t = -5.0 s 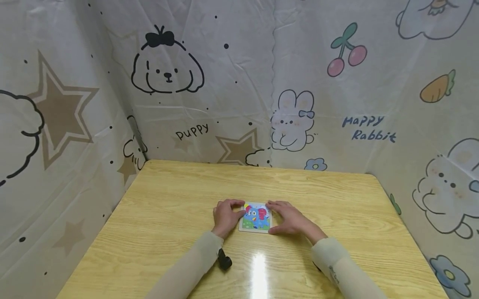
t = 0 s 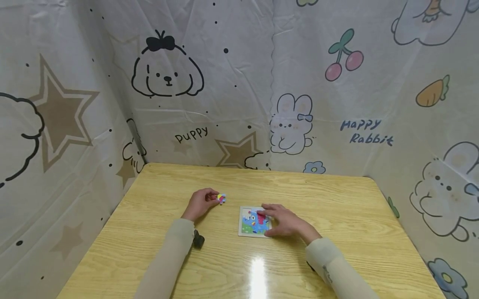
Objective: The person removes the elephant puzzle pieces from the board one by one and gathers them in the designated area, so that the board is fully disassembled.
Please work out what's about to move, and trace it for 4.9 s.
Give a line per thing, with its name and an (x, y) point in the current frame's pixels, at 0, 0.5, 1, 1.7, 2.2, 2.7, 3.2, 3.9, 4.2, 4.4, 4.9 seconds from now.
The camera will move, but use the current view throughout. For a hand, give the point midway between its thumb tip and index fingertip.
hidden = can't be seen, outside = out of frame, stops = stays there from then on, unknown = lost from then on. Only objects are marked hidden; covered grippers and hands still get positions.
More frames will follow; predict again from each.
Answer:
blue elephant trunk puzzle piece: (246, 221) (246, 221) (246, 221) (246, 221) (246, 221) (246, 221) (247, 219) (247, 218) (247, 218) (247, 218) (242, 212)
left hand: (219, 197) (219, 198) (219, 197) (241, 213) (245, 217) (245, 218) (245, 217) (246, 217) (246, 216) (246, 215) (240, 211)

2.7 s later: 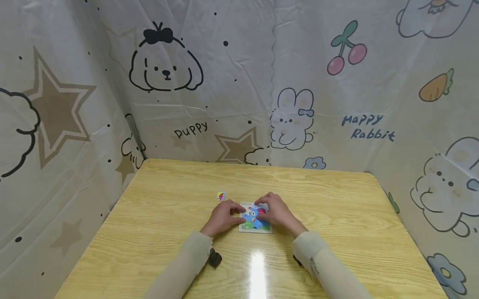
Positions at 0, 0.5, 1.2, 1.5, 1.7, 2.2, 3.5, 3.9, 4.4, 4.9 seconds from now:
blue elephant trunk puzzle piece: (247, 217) (247, 215) (247, 214) (247, 214) (247, 214) (242, 208) (206, 194) stops
left hand: (245, 214) (245, 213) (246, 213) (246, 212) (246, 212) (240, 207) (205, 192) stops

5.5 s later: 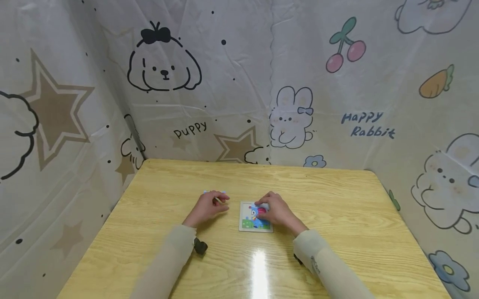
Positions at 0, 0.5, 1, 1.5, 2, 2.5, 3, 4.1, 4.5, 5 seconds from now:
green grass puzzle piece: (247, 223) (247, 223) (247, 223) (247, 223) (248, 223) (248, 222) (247, 220) (210, 199) (199, 196) (194, 194)
left hand: (228, 201) (244, 218) (244, 221) (245, 221) (245, 221) (246, 220) (245, 217) (210, 199) (199, 195) (194, 193)

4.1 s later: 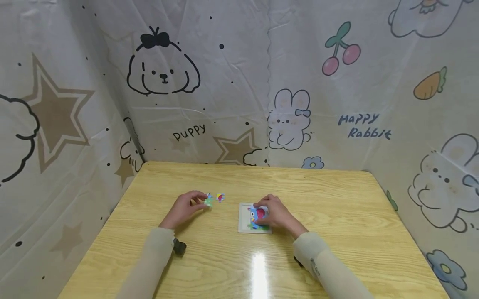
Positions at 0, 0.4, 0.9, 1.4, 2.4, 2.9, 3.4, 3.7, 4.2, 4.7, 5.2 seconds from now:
green grass puzzle piece: (209, 201) (198, 198) (193, 195) stops
left hand: (209, 201) (198, 197) (194, 195) (191, 195) (193, 192) (221, 195) (239, 205) (246, 207) (248, 208) stops

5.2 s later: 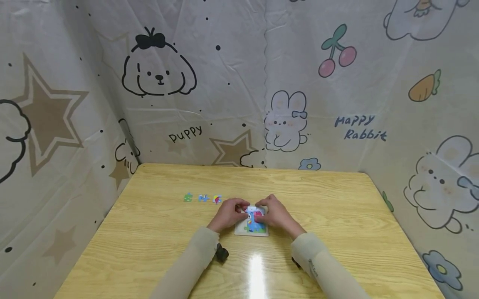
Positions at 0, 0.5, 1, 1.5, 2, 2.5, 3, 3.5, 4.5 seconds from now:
light blue sky puzzle piece: (252, 209) (252, 209) (253, 209) (252, 208) (246, 209) (226, 207) (215, 210) (215, 213) (216, 215)
left hand: (249, 208) (249, 209) (250, 209) (250, 207) (243, 208) (225, 207) (214, 209) stops

